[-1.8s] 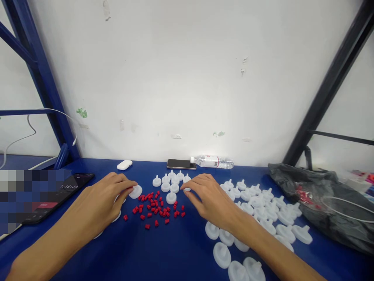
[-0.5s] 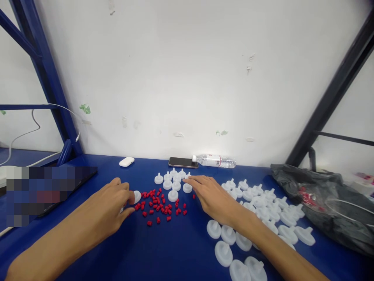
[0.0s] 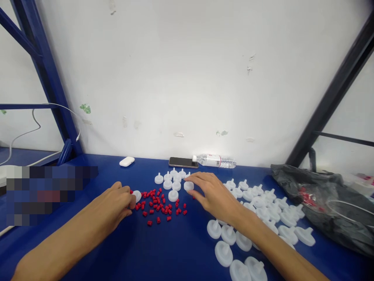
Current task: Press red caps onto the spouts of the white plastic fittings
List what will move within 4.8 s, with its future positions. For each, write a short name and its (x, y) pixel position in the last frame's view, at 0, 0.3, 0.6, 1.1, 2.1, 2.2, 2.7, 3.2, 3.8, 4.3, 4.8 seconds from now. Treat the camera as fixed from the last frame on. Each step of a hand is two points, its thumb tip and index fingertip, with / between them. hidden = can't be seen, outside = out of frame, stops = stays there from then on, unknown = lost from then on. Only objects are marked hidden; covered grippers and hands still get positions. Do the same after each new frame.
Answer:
white plastic fitting: (189, 186) (187, 185) (184, 192) (178, 208) (177, 199) (178, 199) (181, 197) (180, 204) (181, 211) (180, 200) (189, 183)
small red cap: hidden hidden hidden hidden (169, 198) (169, 197) (169, 197) (167, 203) (167, 201) (166, 199) (181, 179)
left hand: (126, 206)/(127, 212) (132, 202)/(133, 210) (153, 199)/(161, 202) (168, 205)/(177, 205) (165, 199)/(170, 198) (164, 200)/(170, 198) (156, 201)/(171, 197) (153, 210)/(161, 221) (161, 209)/(159, 231) (162, 201)/(163, 199) (129, 190)/(132, 188)
right hand: (190, 190)/(185, 182) (187, 191)/(183, 183) (185, 199)/(180, 193) (180, 215)/(180, 213) (183, 208)/(187, 209) (183, 207)/(185, 208) (179, 208)/(174, 190) (178, 219)/(171, 193) (182, 217)/(171, 205) (180, 210)/(169, 190) (190, 188)/(181, 179)

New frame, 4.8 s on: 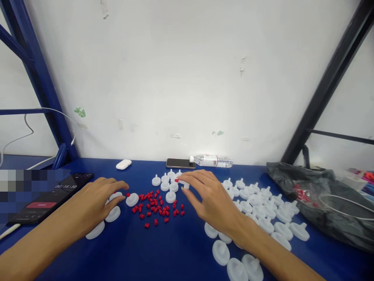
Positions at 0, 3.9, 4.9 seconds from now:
white plastic fitting: (185, 184) (197, 188) (197, 188)
small red cap: (176, 180) (198, 183) (198, 183)
left hand: (125, 194)/(129, 191) (133, 208)/(139, 217) (128, 211)/(132, 218)
right hand: (186, 189)/(177, 180) (176, 252)/(175, 233) (178, 249)/(175, 234)

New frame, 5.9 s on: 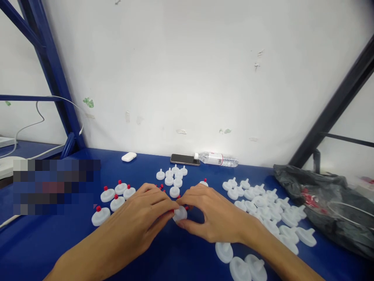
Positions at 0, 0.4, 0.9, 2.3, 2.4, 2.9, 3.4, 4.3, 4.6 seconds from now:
white plastic fitting: (180, 214) (183, 208) (184, 203) (186, 206) (185, 208) stops
small red cap: (172, 211) (173, 207) (174, 202) (178, 200) (178, 202) hidden hidden hidden hidden
left hand: (169, 210)/(180, 214) (168, 206)/(177, 214) (165, 204)/(172, 212) (172, 207)/(174, 220) (171, 208)/(174, 220) (165, 215)/(174, 222) (161, 218)/(173, 225) stops
right hand: (181, 223)/(178, 216) (181, 218)/(179, 207) (179, 214)/(181, 200) (184, 207)/(183, 206) (184, 208)/(181, 205) (182, 212)/(178, 207) stops

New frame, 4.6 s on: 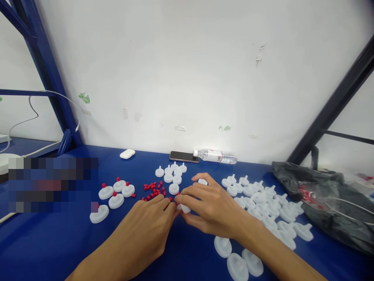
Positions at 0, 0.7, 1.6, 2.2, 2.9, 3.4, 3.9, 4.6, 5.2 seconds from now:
white plastic fitting: (185, 208) (185, 208) (185, 208) (185, 208) (185, 208) (185, 208) (185, 209) (189, 192) (201, 181)
small red cap: hidden hidden hidden hidden hidden hidden hidden (179, 194) (196, 176)
left hand: (163, 215)/(171, 222) (162, 216)/(170, 223) (163, 216)/(171, 223) (163, 217)/(171, 222) (163, 216)/(171, 223) (163, 217)/(170, 223) (163, 217)/(171, 223) (157, 192)/(160, 192) (136, 202)/(146, 202)
right hand: (182, 207)/(177, 202) (182, 207)/(177, 203) (181, 208)/(176, 203) (182, 208)/(177, 203) (182, 208)/(178, 204) (182, 209)/(179, 205) (182, 209)/(178, 204) (185, 193)/(181, 189) (199, 178)/(197, 179)

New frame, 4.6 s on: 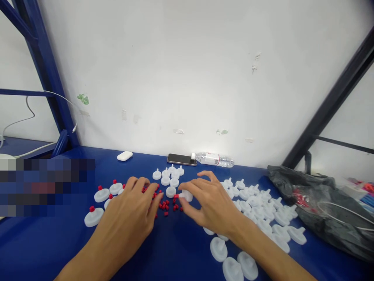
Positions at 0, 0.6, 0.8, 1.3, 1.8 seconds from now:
white plastic fitting: (186, 195) (198, 185) (199, 188) (200, 197) (200, 197)
small red cap: (176, 197) (193, 179) (198, 180) (202, 191) hidden
left hand: (154, 195)/(157, 195) (132, 205)/(142, 206) (141, 201)/(141, 205) (139, 212)/(148, 215) (142, 211)/(150, 211)
right hand: (182, 196)/(179, 192) (196, 181)/(194, 182) (201, 183)/(198, 185) (205, 176)/(204, 185) (194, 176)/(189, 175)

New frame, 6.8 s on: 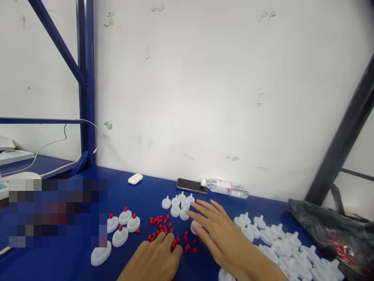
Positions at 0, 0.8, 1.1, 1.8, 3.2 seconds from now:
white plastic fitting: (185, 214) (185, 214) (194, 232) (203, 250) (201, 259)
right hand: (196, 227)/(186, 212) (195, 226)/(185, 219) (195, 224)/(195, 228) (195, 233)/(194, 236) outside/(183, 242)

